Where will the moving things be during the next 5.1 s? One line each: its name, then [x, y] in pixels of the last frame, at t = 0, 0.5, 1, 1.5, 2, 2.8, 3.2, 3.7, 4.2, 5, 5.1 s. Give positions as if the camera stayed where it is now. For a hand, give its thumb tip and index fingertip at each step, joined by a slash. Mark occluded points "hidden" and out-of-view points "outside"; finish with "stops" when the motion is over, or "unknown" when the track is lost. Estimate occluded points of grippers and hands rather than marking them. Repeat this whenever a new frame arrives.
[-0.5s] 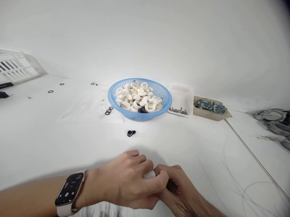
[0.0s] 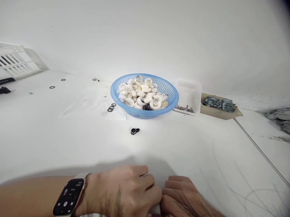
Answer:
white ring-shaped piece with metal fitting: [155, 209] [155, 189] [154, 180] stops
left hand: [156, 207]/[144, 202] [157, 201]/[165, 192] [153, 189]/[160, 183] [151, 187]/[160, 183] [152, 188]/[161, 183] [151, 187]/[160, 183] [151, 188]/[161, 184] [150, 187]/[161, 184] [150, 188]/[162, 183] [151, 186]/[161, 183] [151, 187]/[160, 184]

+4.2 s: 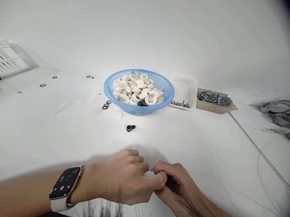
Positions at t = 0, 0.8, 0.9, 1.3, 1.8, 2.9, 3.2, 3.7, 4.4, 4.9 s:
left hand: [146, 182]/[157, 177] [146, 181]/[157, 177] [147, 182]/[155, 179] [146, 183]/[152, 184] [146, 186]/[153, 184] [146, 184]/[153, 184] [145, 185]/[152, 184] stops

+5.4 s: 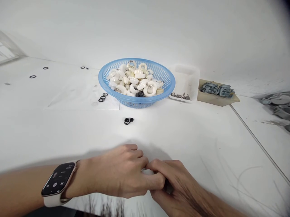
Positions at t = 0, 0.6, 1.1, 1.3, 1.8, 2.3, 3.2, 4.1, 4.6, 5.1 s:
left hand: [144, 176]/[151, 178] [145, 175]/[151, 179] [145, 174]/[151, 180] [145, 174]/[150, 180] [146, 178]/[151, 180] [144, 173]/[149, 180] [145, 174]/[149, 181] [146, 174]/[154, 183] stops
right hand: [159, 187]/[163, 189] [159, 191]/[161, 188] [157, 190]/[162, 186] [158, 190]/[162, 187] [157, 189]/[160, 187] [155, 190]/[159, 188] [156, 189]/[160, 187] [156, 190]/[156, 188] stops

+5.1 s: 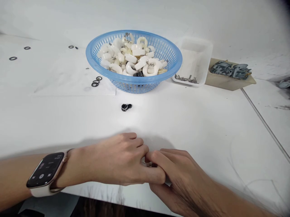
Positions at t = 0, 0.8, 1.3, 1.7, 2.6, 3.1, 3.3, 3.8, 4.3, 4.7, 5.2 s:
left hand: [144, 160]/[153, 169] [145, 161]/[153, 170] [146, 160]/[157, 170] [143, 159]/[156, 172] [144, 160]/[154, 171] [144, 161]/[156, 172] [144, 160]/[156, 171] [143, 160]/[147, 169] [141, 161]/[142, 171] stops

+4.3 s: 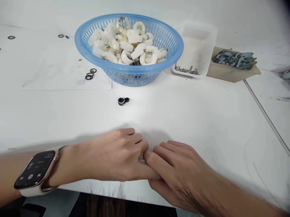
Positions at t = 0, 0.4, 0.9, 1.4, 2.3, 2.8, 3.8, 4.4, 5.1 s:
white ring-shaped piece with metal fitting: [143, 160] [143, 162] [143, 160] [143, 160] [143, 165] [144, 168] [141, 163] [141, 167] [141, 169]
left hand: [140, 156]/[140, 166] [142, 157]/[143, 166] [142, 157]/[143, 166] [143, 158]/[142, 167] [143, 163]/[146, 173] [142, 166]/[139, 176] [140, 160]/[137, 171] [141, 166]/[134, 176] [140, 165]/[131, 173]
right hand: [154, 169]/[154, 171] [154, 171]/[154, 174] [150, 171]/[156, 174] [152, 169]/[159, 177] [157, 176]/[165, 184] [159, 175]/[163, 186] [156, 175]/[154, 180] [155, 175]/[158, 182] [153, 180]/[158, 184]

